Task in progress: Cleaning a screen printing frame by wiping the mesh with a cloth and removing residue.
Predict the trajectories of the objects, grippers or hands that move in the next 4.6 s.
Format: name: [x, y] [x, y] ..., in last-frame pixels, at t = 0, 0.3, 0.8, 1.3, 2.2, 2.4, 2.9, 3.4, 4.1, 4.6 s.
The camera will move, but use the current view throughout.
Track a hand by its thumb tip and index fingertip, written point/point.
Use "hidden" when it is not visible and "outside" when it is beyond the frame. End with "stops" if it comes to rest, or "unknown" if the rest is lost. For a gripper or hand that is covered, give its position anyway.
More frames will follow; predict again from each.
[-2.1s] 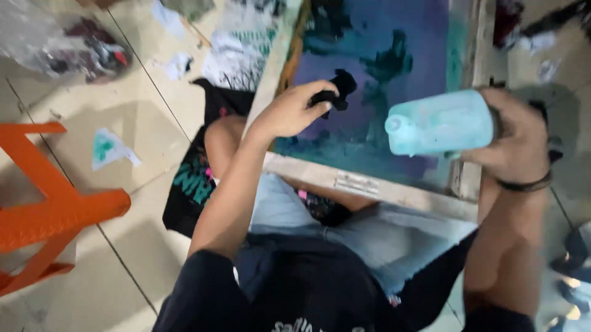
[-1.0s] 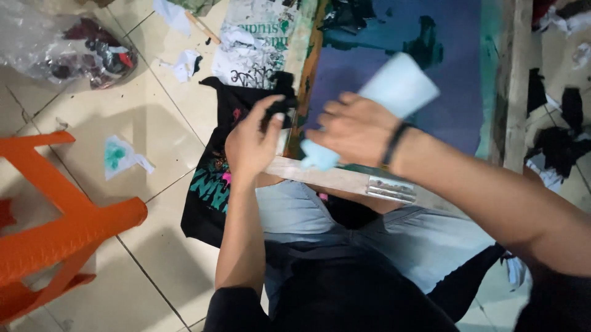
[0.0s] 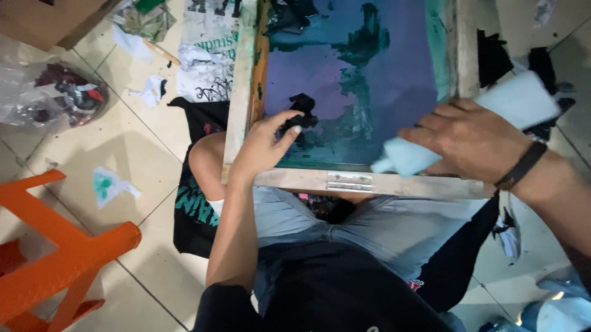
pale blue plastic bottle: [471, 123] [404, 125] [358, 125] [365, 108] [370, 111] [408, 117] [303, 93] [390, 123] outside [550, 126]
small black wiping cloth: [301, 112] [289, 113] [267, 129] [265, 120] [253, 113] [275, 107] [231, 98] [277, 116] outside [435, 94]
left hand: [298, 127]/[301, 113] [287, 130]/[292, 117] [256, 130]/[264, 132] [265, 127]/[262, 119] [253, 125]/[258, 114] [272, 111]/[277, 99] [225, 106]/[231, 96] [274, 123]/[280, 115] outside/[589, 65] [427, 92]/[435, 91]
right hand: [427, 172]/[401, 133] [405, 152]/[393, 99] [348, 156]/[321, 111] [344, 151]/[317, 109] [347, 163]/[329, 143] [379, 162]/[354, 130] [268, 145]/[263, 131] [391, 147]/[373, 98] outside [516, 144]/[576, 132]

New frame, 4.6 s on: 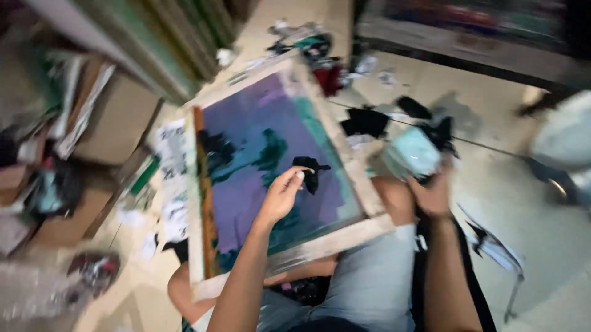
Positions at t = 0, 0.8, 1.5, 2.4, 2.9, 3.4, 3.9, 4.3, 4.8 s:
pale blue plastic bottle: [408, 155] [376, 161] stops
small black wiping cloth: [308, 172] [279, 190] [320, 217] [299, 230] [306, 230] [262, 246] [258, 249] [301, 230] [321, 226]
left hand: [300, 174]/[309, 170] [268, 197]/[269, 182] [236, 223]/[240, 212] [232, 210]/[239, 201] [235, 213]/[240, 205] [218, 209]/[222, 200] [247, 217]/[249, 209] [248, 212]/[252, 207] [236, 212]/[241, 206]
right hand: [406, 174]/[441, 147] [287, 191]/[280, 174] [315, 221]/[312, 217] [301, 239]/[296, 230] [308, 234]/[308, 225] [264, 252]/[257, 251] [258, 253]/[255, 248] [300, 238]/[301, 232] [319, 230]/[320, 231]

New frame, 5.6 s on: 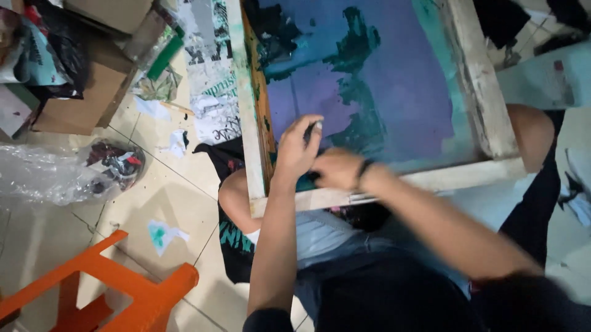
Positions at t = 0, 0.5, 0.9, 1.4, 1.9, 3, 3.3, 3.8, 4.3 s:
small black wiping cloth: [316, 172] [384, 166] [372, 161] [354, 163] [282, 183] [297, 170] [327, 154] [294, 57] [300, 30]
crumpled dark ink-soaked scrap: [275, 33] [275, 33] [275, 33] [275, 33] [275, 33] [275, 33] [275, 33] [274, 36] [276, 5]
left hand: [317, 126]/[323, 119] [320, 128]/[326, 122] [292, 115]/[301, 110] [274, 122]/[280, 115] [259, 117]/[268, 116] [294, 125]/[298, 116] [258, 116]/[266, 112] [269, 116]/[276, 117] [270, 116]/[277, 118]
right hand: [316, 182]/[312, 178] [387, 170]/[374, 166] [375, 169]/[368, 163] [358, 172]/[348, 167] [281, 189]/[284, 190] [302, 172]/[300, 173] [330, 153]/[321, 151] [290, 57]/[284, 60] [301, 22]/[291, 23]

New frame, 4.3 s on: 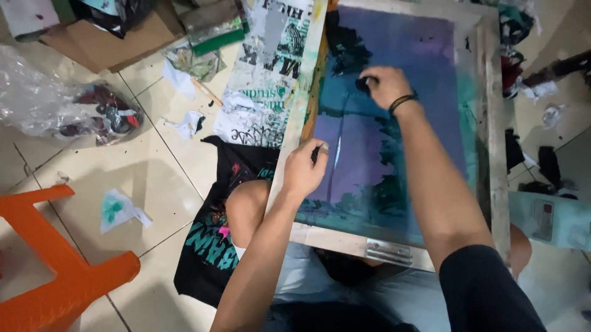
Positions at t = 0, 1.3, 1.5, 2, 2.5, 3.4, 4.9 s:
small black wiping cloth: [365, 84] [370, 176] [363, 178] [336, 165] [347, 222] [327, 211] [333, 214]
left hand: [324, 146]/[326, 150] [330, 140]/[332, 139] [340, 134]/[343, 130] [328, 134]/[332, 132] [339, 147]/[343, 147] [325, 130]/[331, 130] [340, 175]/[342, 165]
right hand: [369, 78]/[360, 75] [376, 168]/[364, 158] [368, 172]/[358, 164] [341, 164]/[332, 160] [350, 229]/[342, 224] [343, 215]/[328, 216] [335, 221]/[328, 212]

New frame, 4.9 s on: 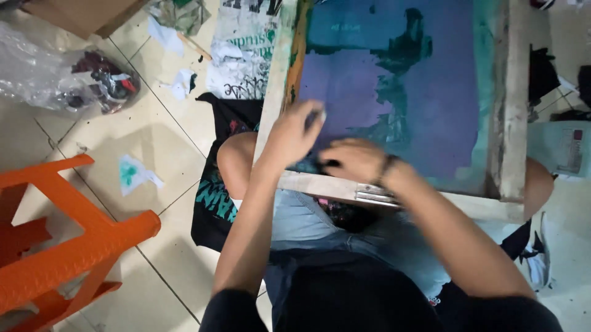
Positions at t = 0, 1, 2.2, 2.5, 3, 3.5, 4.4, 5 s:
small black wiping cloth: [325, 162] [403, 173] [329, 164] [330, 70] [320, 134] [330, 85] [329, 94] [320, 117]
left hand: [322, 117]/[326, 107] [320, 148]/[326, 141] [291, 135]/[305, 133] [291, 137]/[301, 134] [301, 117]/[306, 112] [298, 90]/[302, 84] [318, 114]/[321, 108] [304, 91]/[306, 90]
right hand: [327, 169]/[320, 161] [403, 177]/[397, 170] [330, 173]/[321, 169] [336, 69]/[326, 68] [320, 154]/[317, 150] [336, 110]/[333, 103] [330, 104]/[325, 92] [322, 126]/[325, 130]

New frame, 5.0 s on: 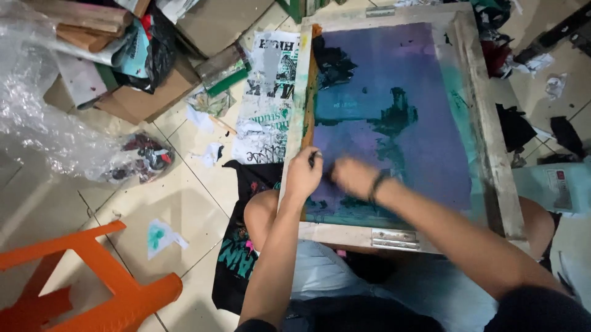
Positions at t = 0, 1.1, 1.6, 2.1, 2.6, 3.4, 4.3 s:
small black wiping cloth: [331, 172] [337, 179] [336, 172] [322, 192] [353, 211] [351, 205] [334, 214]
left hand: [318, 152]/[319, 151] [323, 154]/[325, 153] [329, 162]/[332, 158] [323, 152]/[325, 149] [327, 153]/[331, 148] [381, 166]/[390, 156] [359, 156]/[363, 153]
right hand: [334, 180]/[337, 183] [338, 187]/[339, 184] [339, 180]/[339, 179] [327, 202]/[328, 196] [364, 216]/[358, 221] [364, 218]/[361, 217] [334, 215]/[332, 217]

